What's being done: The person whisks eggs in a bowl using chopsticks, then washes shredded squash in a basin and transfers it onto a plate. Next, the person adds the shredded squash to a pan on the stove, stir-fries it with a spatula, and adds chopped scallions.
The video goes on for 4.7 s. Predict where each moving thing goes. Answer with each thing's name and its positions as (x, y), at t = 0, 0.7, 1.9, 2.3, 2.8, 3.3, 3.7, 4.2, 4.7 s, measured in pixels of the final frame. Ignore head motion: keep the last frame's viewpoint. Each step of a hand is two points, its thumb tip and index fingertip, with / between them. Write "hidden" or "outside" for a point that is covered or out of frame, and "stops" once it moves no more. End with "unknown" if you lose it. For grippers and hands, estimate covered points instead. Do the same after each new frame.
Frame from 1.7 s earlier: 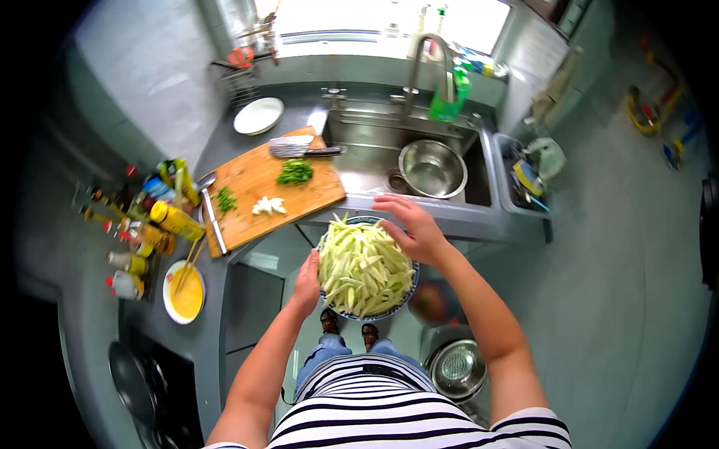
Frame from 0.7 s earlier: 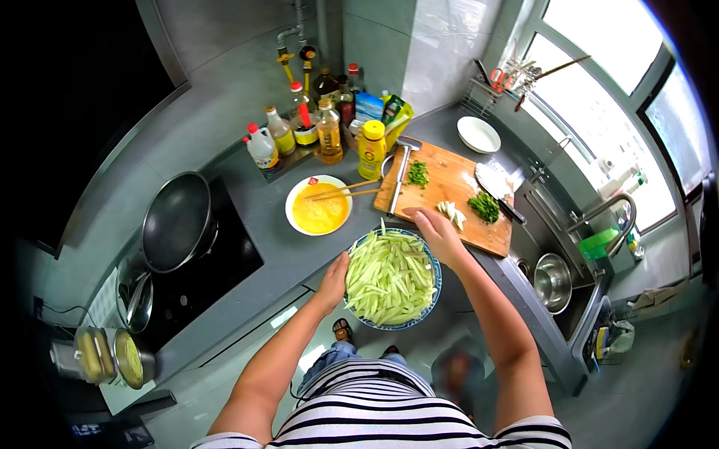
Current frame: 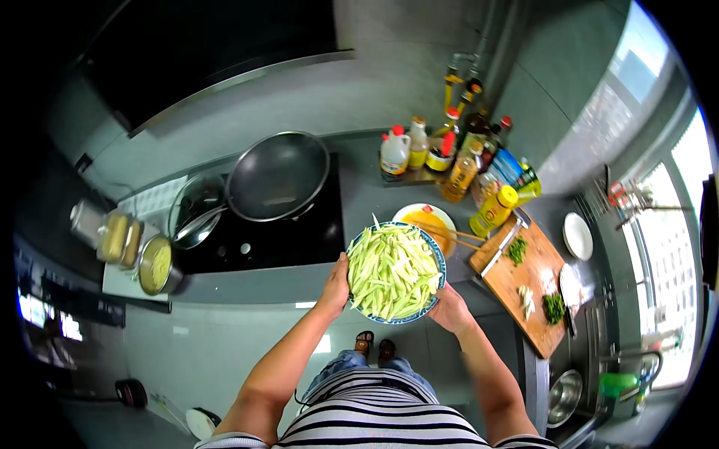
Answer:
blue and white patterned plate: (395, 273) (285, 234) (224, 207) (225, 201) (219, 195) (217, 199) (214, 204) (332, 211) (537, 264)
pile of shredded green squash: (392, 271) (294, 233) (250, 196) (266, 184) (289, 175) stops
left hand: (343, 254)/(361, 256) (239, 244)/(259, 240) (200, 217)/(211, 213) (200, 206)/(210, 204) (193, 196)/(203, 195) (192, 200)/(202, 199) (188, 211)/(198, 208) (292, 213)/(303, 205) (506, 261)/(496, 252)
right hand: (433, 292)/(422, 270) (328, 225)/(329, 205) (215, 231)/(208, 218) (220, 203)/(217, 199) (236, 214)/(232, 209) (248, 192)/(248, 191) (251, 194)/(254, 185) (365, 233)/(370, 222) (543, 288)/(547, 283)

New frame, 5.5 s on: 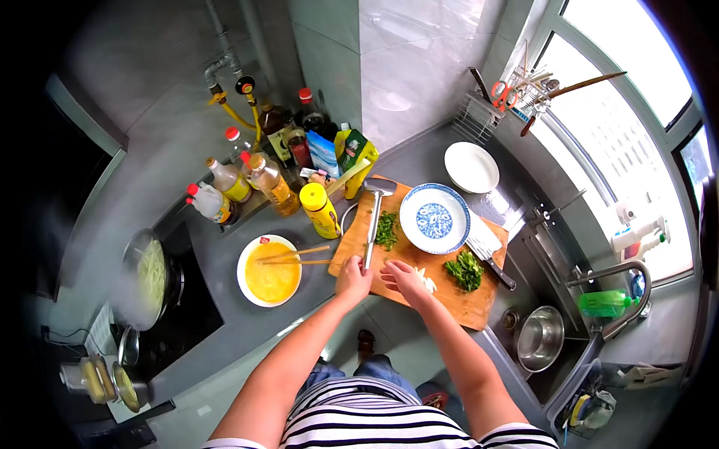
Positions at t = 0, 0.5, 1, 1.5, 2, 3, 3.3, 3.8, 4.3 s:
pile of shredded green squash: (152, 275) (152, 275) (152, 275) (142, 281) (151, 274) (146, 296) (153, 288) (143, 282) (143, 282)
metal spatula: (373, 220) (368, 194) (159, 290) (148, 276) (156, 263) (134, 294) (145, 286) (141, 279) (142, 248)
left hand: (368, 269)/(361, 262) (308, 279)/(314, 266) (144, 346)/(143, 338) (120, 360)/(118, 354) (117, 357)/(113, 350) (122, 359)/(107, 351) (126, 360)/(116, 352) stops
right hand: (387, 261)/(384, 264) (351, 267)/(354, 248) (149, 307)/(145, 298) (125, 292)/(128, 289) (140, 281)/(148, 284) (122, 311)/(117, 304) (135, 307)/(133, 299) (129, 300)/(128, 293) (121, 272)/(124, 261)

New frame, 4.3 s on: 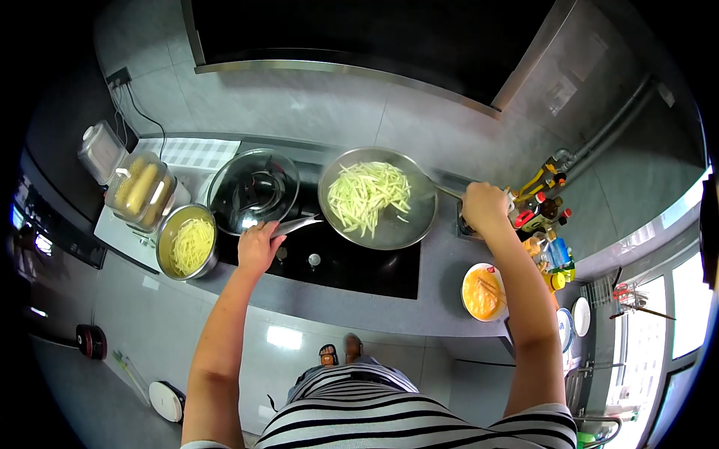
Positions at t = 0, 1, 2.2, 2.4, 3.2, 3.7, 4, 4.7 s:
pile of shredded green squash: (367, 194) (365, 209) (374, 196) (366, 193) (367, 206) (367, 211) (369, 210) (382, 211)
metal spatula: (443, 189) (392, 179) (445, 211) (428, 198) (438, 194) (421, 197) (411, 175) (428, 224)
right hand: (462, 202)/(469, 197) (416, 180)/(418, 177) (469, 220)/(466, 209) (451, 209)/(448, 202) (463, 203)/(469, 206) (460, 208)/(461, 202) (440, 178)/(442, 178) (463, 236)/(455, 221)

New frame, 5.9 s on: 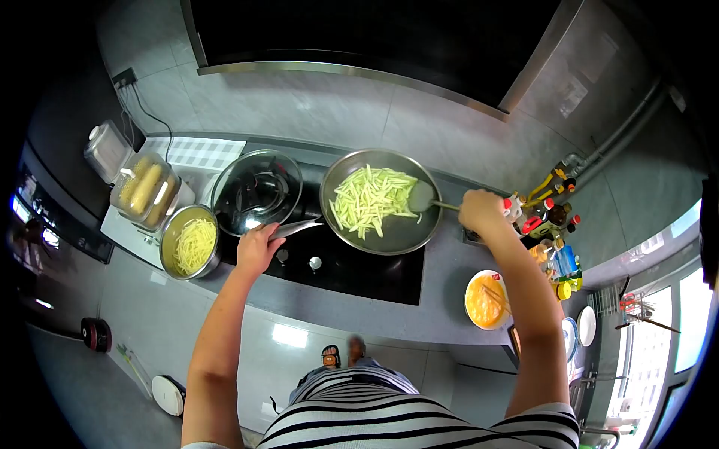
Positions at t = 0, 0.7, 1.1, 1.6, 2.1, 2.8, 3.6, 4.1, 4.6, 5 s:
pile of shredded green squash: (372, 198) (371, 210) (372, 216) (371, 217) (383, 217) (372, 200) (364, 196) (368, 205) (369, 212) (369, 217)
metal spatula: (442, 204) (430, 197) (427, 201) (385, 178) (434, 224) (415, 206) (419, 202) (414, 204) (431, 185) (390, 181)
right hand: (461, 207)/(469, 206) (457, 204)/(462, 207) (470, 210)/(470, 206) (421, 179)/(418, 174) (473, 240)/(464, 223) (468, 225)/(456, 213) (442, 217)/(445, 217) (440, 211)/(442, 213) (463, 191)/(464, 190) (424, 181)/(420, 173)

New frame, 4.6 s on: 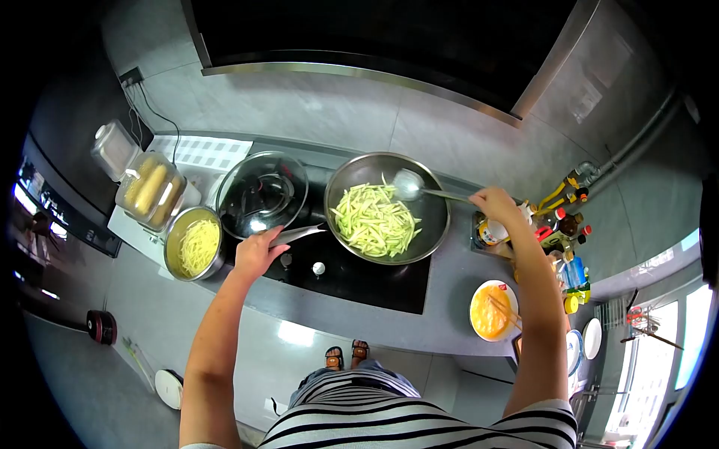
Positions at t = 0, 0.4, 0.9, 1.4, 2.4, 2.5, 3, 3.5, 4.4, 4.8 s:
pile of shredded green squash: (374, 219) (375, 225) (389, 224) (383, 209) (371, 201) (370, 205) (371, 213) (388, 222) (386, 210) (386, 210)
metal spatula: (439, 193) (397, 189) (437, 238) (422, 236) (425, 210) (431, 211) (406, 184) (423, 230) (389, 235) (389, 235)
left hand: (288, 247)/(280, 227) (288, 247)/(280, 228) (287, 248)/(279, 228) (287, 248)/(279, 227) (287, 249)/(280, 229) (286, 250)/(280, 229) (289, 255)/(282, 233) (288, 257)/(281, 237) (248, 245)/(251, 235) (244, 246)/(249, 235)
right hand: (471, 200)/(473, 199) (430, 190)/(427, 181) (480, 258)/(469, 241) (454, 253)/(445, 240) (448, 228)/(451, 227) (461, 230)/(464, 228) (438, 192)/(438, 189) (474, 251)/(462, 236) (287, 231)/(293, 221) (313, 238)/(316, 237)

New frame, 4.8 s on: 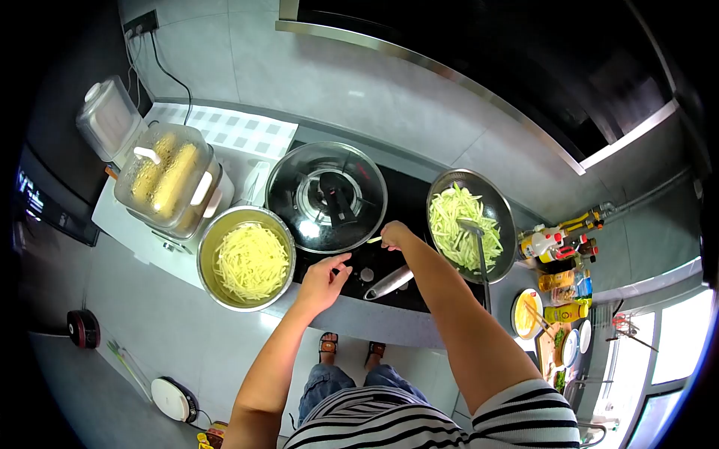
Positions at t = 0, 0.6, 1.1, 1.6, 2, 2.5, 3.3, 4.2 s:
metal spatula: (481, 254) (481, 254) (481, 254) (481, 254) (481, 254) (481, 254) (491, 248) (513, 234)
single squash strip: (374, 239) (424, 258) (486, 282) outside hidden hidden hidden hidden
left hand: (349, 271)/(349, 256) (348, 268)/(348, 254) (465, 286)/(473, 271) (493, 448)/(499, 443) outside (503, 446)/(508, 439) (429, 285)/(434, 255) (406, 275)/(405, 266)
right hand: (380, 247)/(381, 245) (390, 251)/(391, 247) (488, 286)/(487, 284) outside outside (503, 444)/(502, 441) (504, 301)/(515, 275) (548, 265)/(543, 250)

